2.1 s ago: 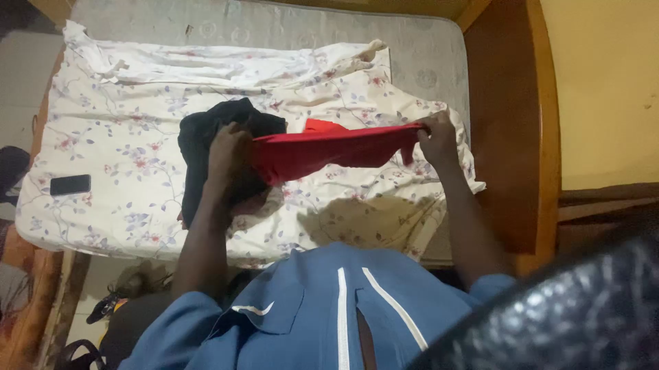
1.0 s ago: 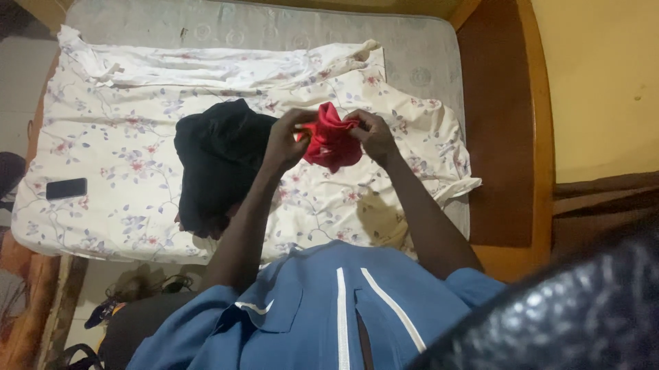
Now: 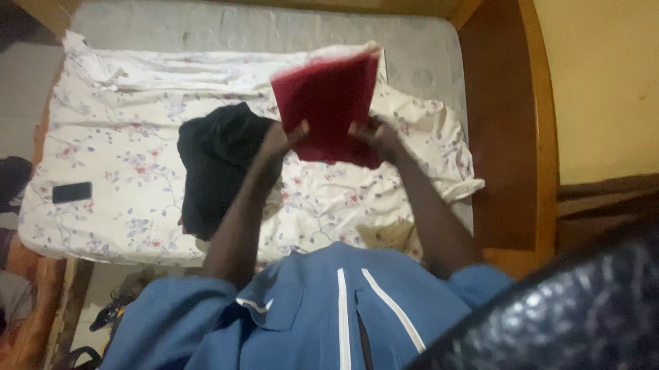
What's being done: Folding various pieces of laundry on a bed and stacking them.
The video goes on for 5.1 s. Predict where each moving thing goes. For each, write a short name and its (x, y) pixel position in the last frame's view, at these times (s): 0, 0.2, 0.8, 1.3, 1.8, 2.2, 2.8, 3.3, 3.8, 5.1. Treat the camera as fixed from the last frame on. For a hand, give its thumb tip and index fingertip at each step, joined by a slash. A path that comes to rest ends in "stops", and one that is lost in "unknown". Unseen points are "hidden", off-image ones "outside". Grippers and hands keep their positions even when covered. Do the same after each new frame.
dark red garment: (327, 108) (323, 158) (333, 142) (338, 156) (370, 59) (388, 112) stops
small black garment: hidden hidden hidden hidden hidden hidden (244, 150) (251, 157) (328, 157) (340, 171)
left hand: (305, 124)/(305, 117) (296, 144)/(297, 152) (301, 167)/(298, 139) (294, 161)/(297, 158) (315, 101)/(320, 93) (283, 176)/(286, 169) (256, 153)/(250, 154) (257, 160)/(249, 162) (309, 129)/(317, 118) (330, 164)/(336, 173)
right hand: (353, 131)/(357, 123) (349, 143)/(345, 139) (364, 168)/(360, 136) (369, 168)/(365, 164) (395, 102)/(393, 92) (377, 180)/(384, 167) (368, 212)/(371, 204) (380, 224)/(384, 216) (353, 152)/(351, 151) (352, 154)/(340, 151)

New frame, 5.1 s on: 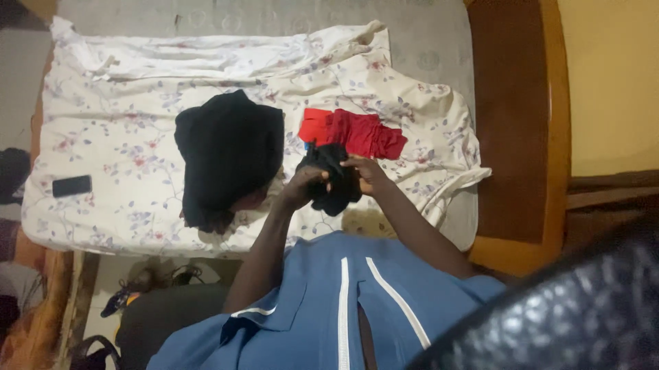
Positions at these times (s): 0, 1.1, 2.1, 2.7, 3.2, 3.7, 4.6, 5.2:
small black garment: (329, 179) (327, 132) (330, 144) (332, 156) (337, 158) (341, 130) (347, 142) (353, 145)
left hand: (320, 172)/(326, 180) (273, 124)/(226, 93) (251, 140)/(256, 124) (245, 141)/(245, 134) (314, 135)/(308, 141) (332, 135)/(339, 118) (308, 128)/(311, 122) (308, 144)/(309, 137)
right hand: (341, 162)/(330, 159) (420, 119)/(431, 93) (401, 141)/(402, 123) (416, 133)/(416, 127) (358, 127)/(357, 135) (348, 112)/(344, 102) (378, 117)/(372, 107) (377, 121)/(372, 115)

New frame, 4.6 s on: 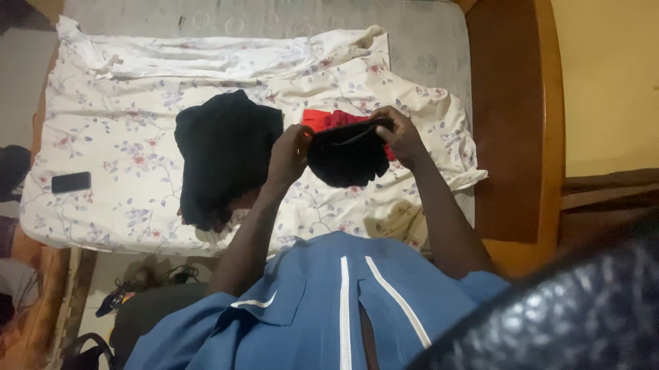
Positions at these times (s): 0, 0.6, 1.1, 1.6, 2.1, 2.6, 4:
small black garment: (347, 154) (352, 156) (340, 147) (330, 165) (332, 153) (336, 127) (356, 103)
left hand: (308, 140)/(311, 133) (307, 154)/(308, 148) (300, 145)/(300, 133) (301, 152)/(298, 152) (305, 150)/(282, 113) (291, 117)/(295, 105) (338, 136)/(349, 112)
right hand: (378, 130)/(372, 120) (377, 134)/(372, 127) (384, 132)/(381, 119) (350, 154)/(350, 147) (355, 156)/(368, 111) (378, 120)/(372, 106) (362, 95)/(371, 77)

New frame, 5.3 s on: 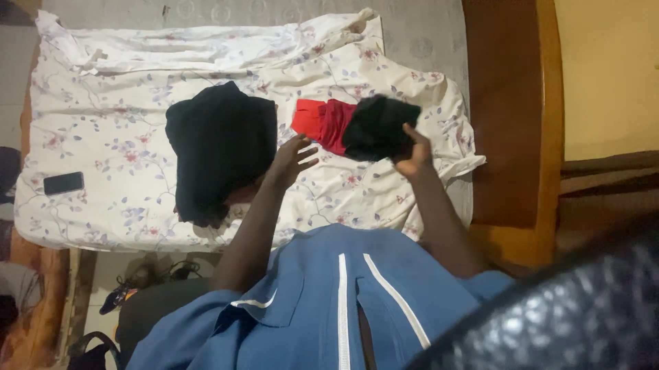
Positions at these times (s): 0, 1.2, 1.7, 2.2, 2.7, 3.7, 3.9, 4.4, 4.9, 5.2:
large black garment: (218, 146) (218, 146) (229, 139) (233, 107) (274, 102) (249, 126) (275, 115) (261, 129) (297, 89) (301, 134)
left hand: (298, 138)/(305, 135) (265, 191)/(256, 191) (239, 182)/(233, 188) (252, 150)/(249, 146) (257, 95)/(254, 85) (171, 72)/(168, 57) (220, 70)/(216, 66) (181, 101)/(179, 95) (168, 56)/(195, 51) (191, 90)/(221, 92)
right hand: (406, 124)/(396, 116) (368, 173)/(363, 171) (376, 175)/(370, 176) (367, 169)/(364, 170) (354, 147)/(345, 145) (367, 158)/(378, 159) (351, 114)/(348, 96) (359, 127)/(351, 108) (411, 79)/(394, 76) (420, 99)/(405, 97)

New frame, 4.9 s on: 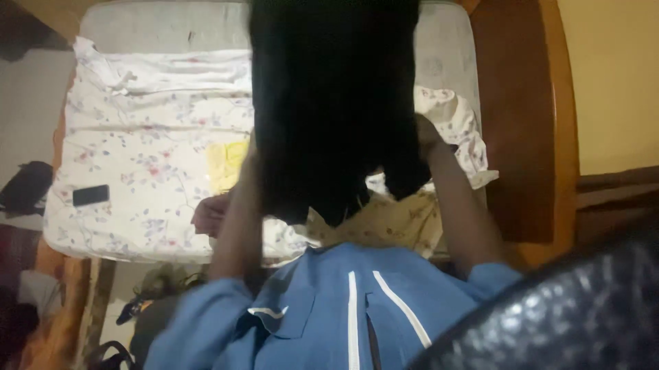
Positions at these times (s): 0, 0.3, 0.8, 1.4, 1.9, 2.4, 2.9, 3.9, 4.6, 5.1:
large black garment: (335, 113) (338, 158) (332, 156) (327, 138) (324, 128) (330, 115) (344, 134) (351, 138) (339, 116) (344, 188)
left hand: (209, 83)/(232, 78) (226, 113)/(253, 114) (233, 134)/(233, 124) (204, 120)/(209, 112) (170, 100)/(164, 86) (233, 76)/(233, 80) (357, 146)/(353, 121) (291, 114)/(294, 100) (302, 153)/(297, 141) (309, 229)/(308, 217)
right hand: (434, 98)/(417, 96) (444, 117)/(428, 116) (434, 131)/(433, 122) (450, 131)/(458, 98) (491, 109)/(489, 96) (429, 72)/(442, 86) (350, 103)/(358, 99) (420, 107)/(419, 92) (399, 142)/(391, 130) (385, 209)/(379, 200)

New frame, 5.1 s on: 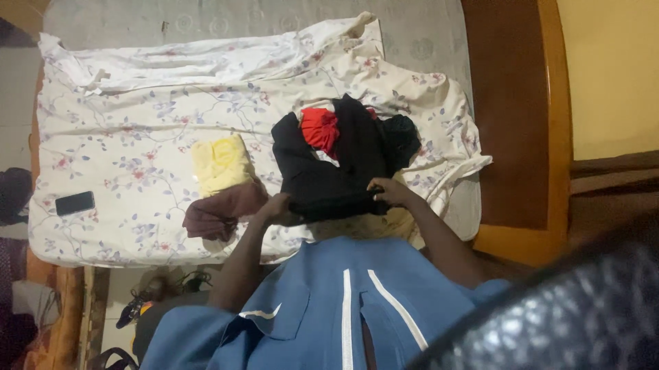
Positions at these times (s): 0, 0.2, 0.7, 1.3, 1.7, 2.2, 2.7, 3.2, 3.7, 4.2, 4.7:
large black garment: (333, 177) (333, 185) (332, 169) (328, 175) (324, 177) (332, 170) (331, 166) (373, 158) (409, 119) stops
left hand: (299, 220)/(297, 208) (295, 223)/(297, 205) (282, 157)/(273, 146) (295, 201)/(281, 200) (300, 184)/(290, 179) (302, 170)/(294, 175) (299, 147)/(313, 153) (335, 143)/(348, 140) (372, 93)/(376, 98) (301, 192)/(299, 197) (262, 177)/(251, 169)
right hand: (375, 196)/(368, 187) (372, 201)/(365, 193) (372, 140)/(372, 127) (365, 199)/(367, 191) (356, 183)/(372, 170) (363, 171)/(365, 170) (359, 173)/(355, 176) (411, 148)/(405, 151) (448, 126)/(451, 127) (433, 160)/(439, 155) (390, 198)/(393, 193)

